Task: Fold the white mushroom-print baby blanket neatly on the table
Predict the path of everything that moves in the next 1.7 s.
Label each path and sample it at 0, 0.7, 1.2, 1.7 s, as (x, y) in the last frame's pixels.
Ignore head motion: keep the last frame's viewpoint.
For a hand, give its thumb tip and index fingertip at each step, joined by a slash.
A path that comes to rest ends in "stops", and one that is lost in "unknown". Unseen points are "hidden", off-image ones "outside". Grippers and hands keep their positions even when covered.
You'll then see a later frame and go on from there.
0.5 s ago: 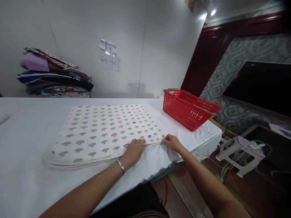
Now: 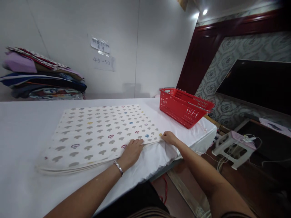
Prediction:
right hand: (162, 137)/(163, 139) (161, 137)/(163, 138) (163, 136)/(164, 136) (156, 143)/(153, 142)

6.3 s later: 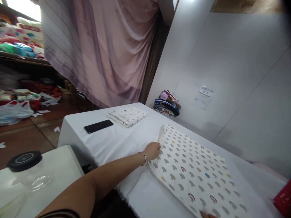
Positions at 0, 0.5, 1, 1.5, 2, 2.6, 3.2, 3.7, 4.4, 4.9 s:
white mushroom-print baby blanket: (195, 170) (193, 169) (191, 164) (187, 158) (186, 155) (186, 155) (186, 156) (186, 156) stops
left hand: (159, 151)/(160, 152) (150, 147)/(151, 148) (152, 144)/(152, 146) (151, 144)/(151, 147) (151, 144)/(151, 148) (151, 143)/(152, 146) (152, 142)/(152, 147) (152, 144)/(150, 148) (151, 145)/(150, 146) (151, 143)/(151, 144)

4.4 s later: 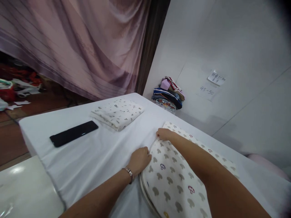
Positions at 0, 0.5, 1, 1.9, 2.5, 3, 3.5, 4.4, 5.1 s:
white mushroom-print baby blanket: (195, 173) (195, 175) (193, 171) (187, 161) stops
left hand: (149, 155)/(147, 156) (149, 154)/(149, 155) (147, 153)/(147, 152) (146, 156)/(149, 147) (147, 156)/(152, 151) (148, 157)/(154, 153) (150, 159)/(156, 153) (150, 143)/(152, 143) (163, 129)/(160, 132)
right hand: (162, 138)/(158, 138) (162, 137)/(158, 137) (158, 137)/(155, 137) (165, 126)/(163, 126) (162, 119)/(165, 120) (166, 124)/(166, 123) (170, 123)/(168, 123) (170, 121)/(167, 121) (169, 121)/(165, 120)

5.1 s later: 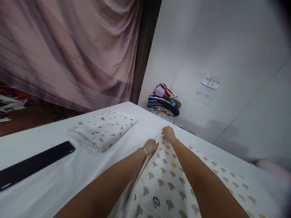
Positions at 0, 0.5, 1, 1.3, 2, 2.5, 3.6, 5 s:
white mushroom-print baby blanket: (191, 185) (191, 184) (190, 183) (189, 183) (187, 184) (187, 183) (186, 182) (176, 181)
left hand: (160, 143)/(157, 147) (163, 144)/(158, 147) (153, 141)/(152, 142) stops
right hand: (166, 132)/(162, 131) (164, 133)/(166, 131) (163, 133)/(163, 133) (158, 133)/(160, 129) (160, 155)/(159, 148) (170, 147)/(173, 142) (158, 138)/(161, 134) (217, 166)/(221, 163)

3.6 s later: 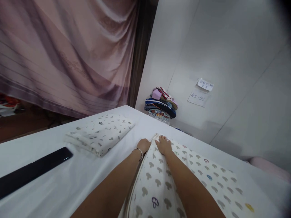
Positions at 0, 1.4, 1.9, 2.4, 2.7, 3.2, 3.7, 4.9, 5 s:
white mushroom-print baby blanket: (185, 183) (175, 183) (184, 189) (199, 197) (196, 202) (195, 205) (197, 207) (194, 209) (194, 209)
right hand: (157, 141)/(160, 137) (214, 165)/(218, 162) (199, 169)/(199, 160) (160, 175)/(160, 163) (149, 167)/(148, 166) (145, 169)/(146, 170) (148, 170)/(147, 171) (148, 171)/(148, 163) (148, 171)/(147, 164)

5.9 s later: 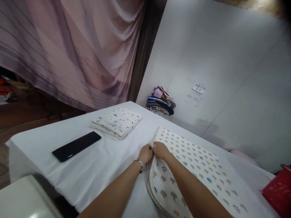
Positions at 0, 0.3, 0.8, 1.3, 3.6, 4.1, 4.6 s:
white mushroom-print baby blanket: (188, 170) (188, 169) (188, 169) (189, 169) (197, 178) (201, 181) (206, 184)
left hand: (151, 151)/(152, 151) (150, 151)/(152, 150) (151, 151)/(152, 148) (152, 145)/(152, 149) (152, 160)/(147, 153) (148, 176)/(146, 161) (147, 175)/(147, 168)
right hand: (155, 149)/(153, 146) (156, 150)/(153, 148) (156, 149)/(152, 150) (154, 148)/(150, 151) outside unknown

